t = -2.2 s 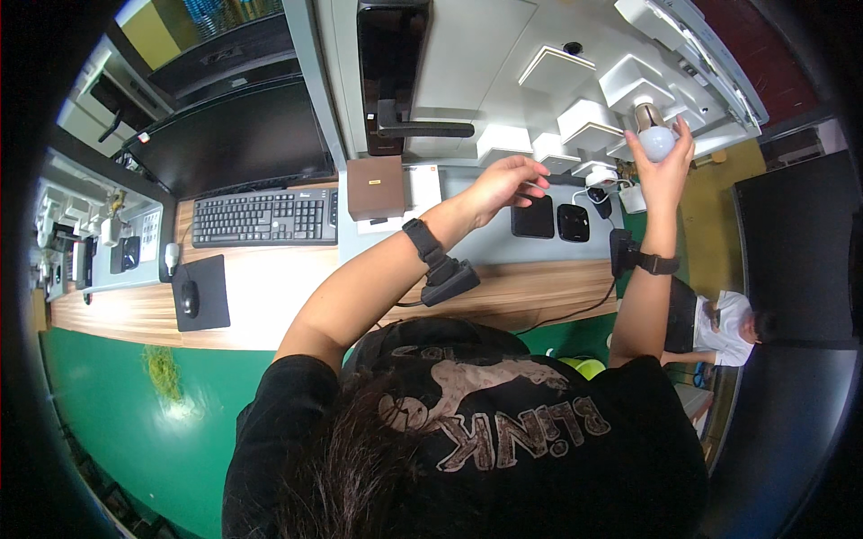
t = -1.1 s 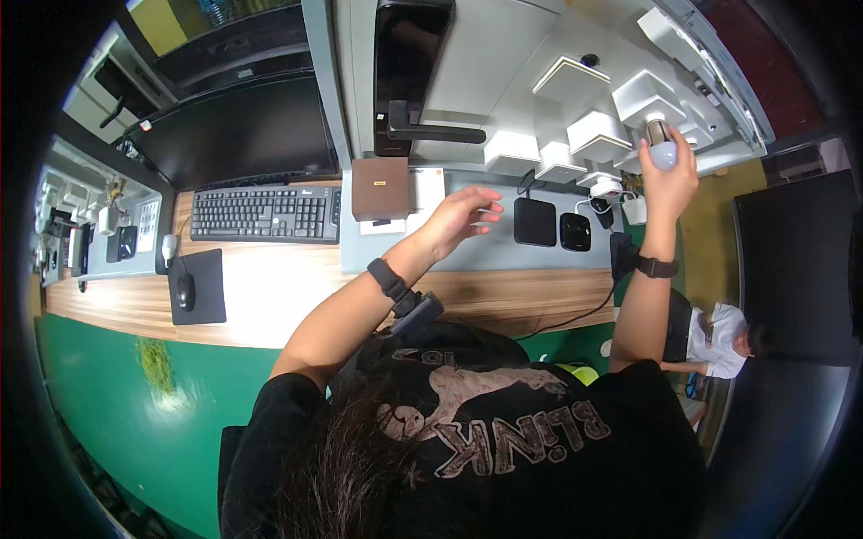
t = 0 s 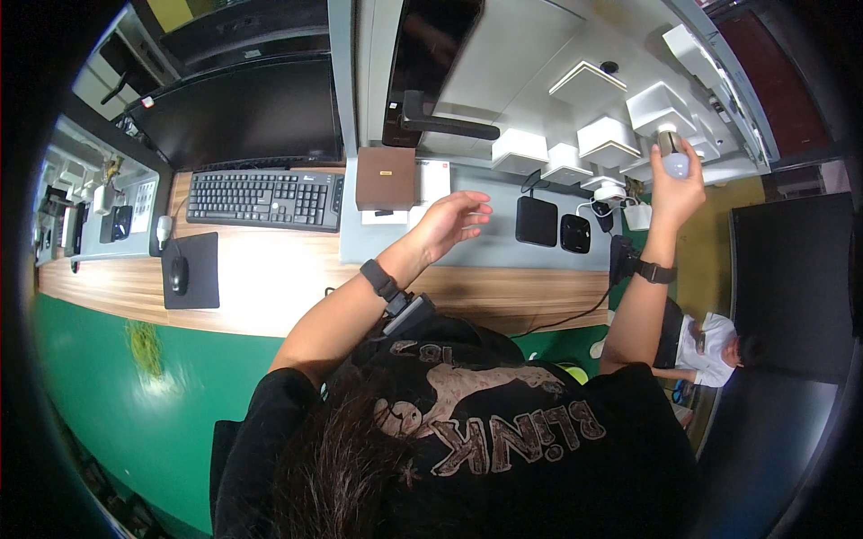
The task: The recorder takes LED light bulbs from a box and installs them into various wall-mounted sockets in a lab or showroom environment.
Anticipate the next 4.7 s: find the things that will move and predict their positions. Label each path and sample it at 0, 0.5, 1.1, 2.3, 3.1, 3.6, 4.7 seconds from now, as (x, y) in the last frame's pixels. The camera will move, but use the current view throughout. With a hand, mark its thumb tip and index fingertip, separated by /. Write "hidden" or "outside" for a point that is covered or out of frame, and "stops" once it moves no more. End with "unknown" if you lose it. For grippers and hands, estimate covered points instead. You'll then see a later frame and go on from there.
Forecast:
small white LED bulb: (163, 229) (163, 229) (163, 229) (163, 229) (167, 225) (169, 223) (377, 272)
left hand: (474, 194)/(486, 195) (467, 197)/(477, 198) (446, 208)/(456, 207) (322, 258)/(331, 256) (174, 228)/(168, 222) (179, 226)/(168, 220) (389, 286)/(387, 240)
right hand: (658, 144)/(682, 139) (659, 140)/(684, 141) (661, 140)/(684, 141) (631, 163)/(673, 173) (491, 184)/(508, 174) (353, 214)/(356, 205) (378, 272)/(392, 244)

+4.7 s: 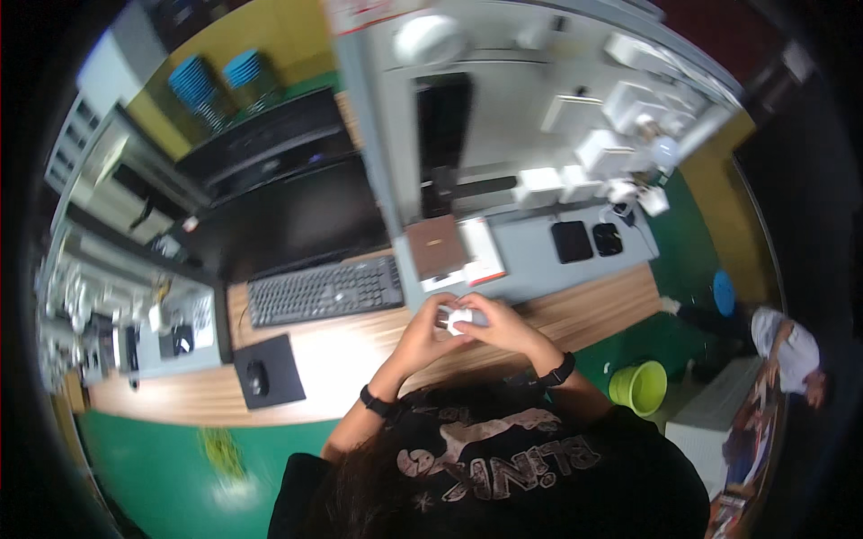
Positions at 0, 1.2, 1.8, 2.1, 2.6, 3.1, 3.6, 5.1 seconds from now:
small white LED bulb: (461, 321) (688, 144) stops
left hand: (469, 334)/(456, 296) (464, 298)/(468, 293) stops
right hand: (457, 324)/(460, 299) (674, 136)/(689, 130) (673, 134)/(697, 135) (673, 137)/(694, 138) (687, 127)/(687, 137) (679, 135)/(694, 135) (691, 132)/(683, 134) (682, 137)/(691, 140)

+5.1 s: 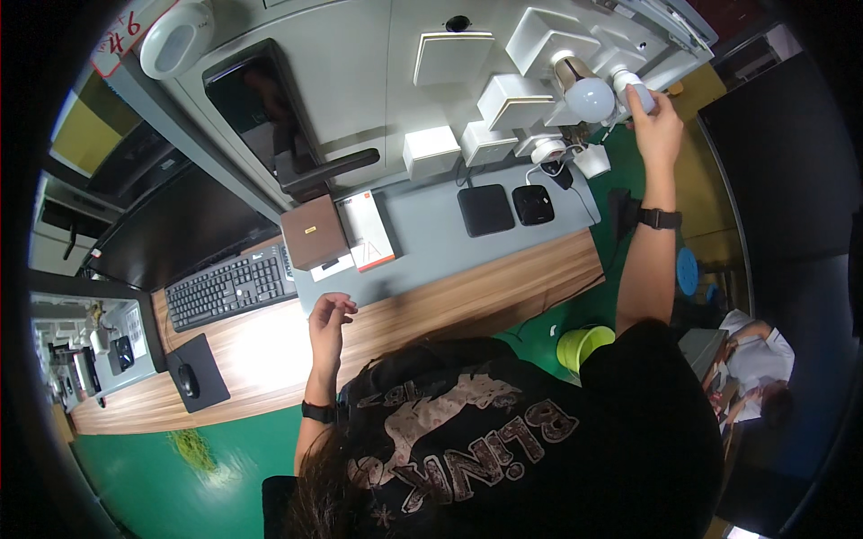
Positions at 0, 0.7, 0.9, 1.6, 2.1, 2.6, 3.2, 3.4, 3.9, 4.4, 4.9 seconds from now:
left hand: (342, 298)/(348, 297) (339, 299)/(345, 298) (341, 298)/(347, 297) (342, 301)/(348, 298) (342, 300)/(348, 297) (345, 301)/(351, 297) (340, 304)/(346, 302) (341, 302)/(347, 301) (343, 302)/(349, 298) (350, 313)/(356, 313) (356, 319)/(362, 316)
right hand: (629, 85)/(643, 90) (624, 89)/(645, 82) (629, 85)/(642, 87) (622, 89)/(647, 79) (620, 92)/(645, 80) (623, 85)/(642, 88) (610, 87)/(637, 72) (612, 82)/(637, 75) (612, 82)/(643, 77) (593, 151)/(638, 128) (478, 280)/(478, 259)

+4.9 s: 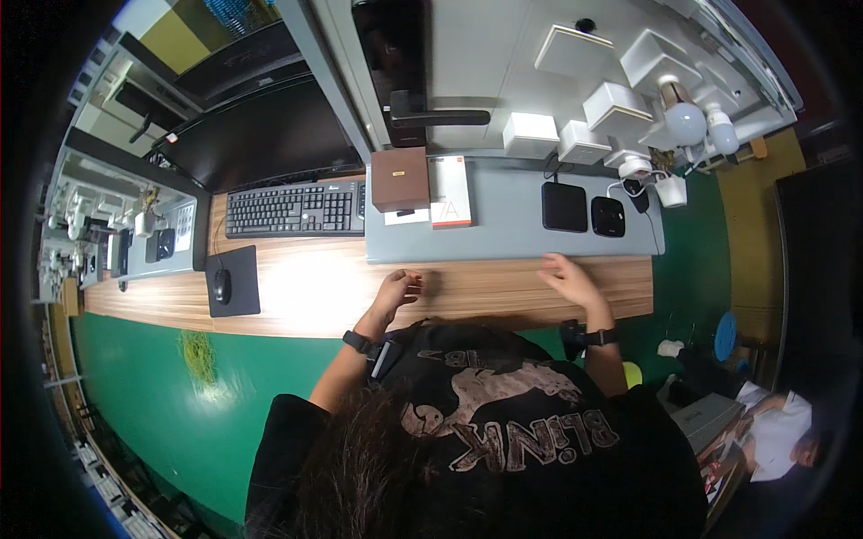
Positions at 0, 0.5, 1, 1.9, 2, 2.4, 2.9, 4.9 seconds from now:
left hand: (412, 274)/(419, 273) (406, 279)/(414, 279) (324, 326)/(330, 324) (303, 390)/(304, 386) (299, 388)/(301, 383) (292, 384)/(294, 378) (315, 416)/(316, 411) (235, 483)/(236, 480)
right hand: (540, 271)/(544, 253) (528, 297)/(538, 282) (427, 322)/(432, 305) (318, 315)/(317, 302) (313, 308)/(311, 295) (309, 295)/(307, 286) (284, 334)/(284, 325) (175, 449)/(175, 444)

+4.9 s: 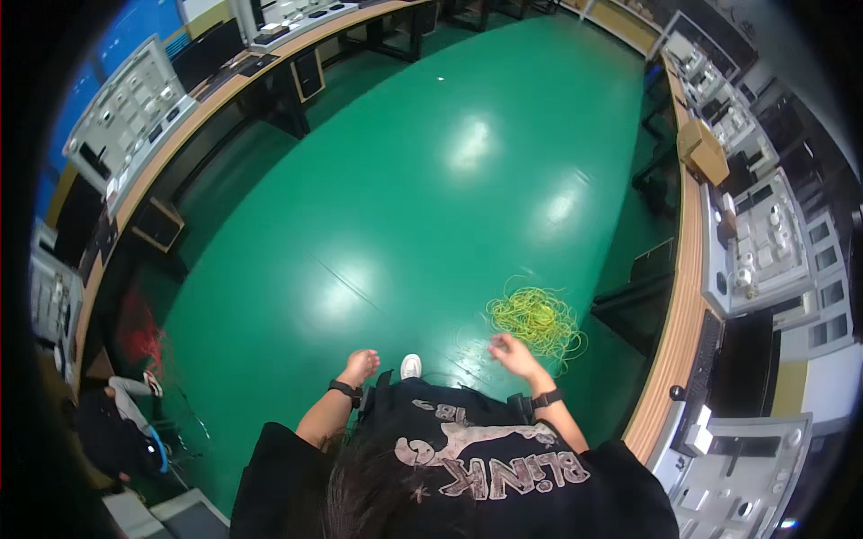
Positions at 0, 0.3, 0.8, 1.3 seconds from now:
left hand: (371, 348)/(374, 349) (383, 323)/(386, 330) (447, 209)/(447, 214) (509, 187)/(508, 193)
right hand: (489, 346)/(491, 336) (513, 295)/(515, 290) (568, 219)/(568, 221) (601, 215)/(599, 221)

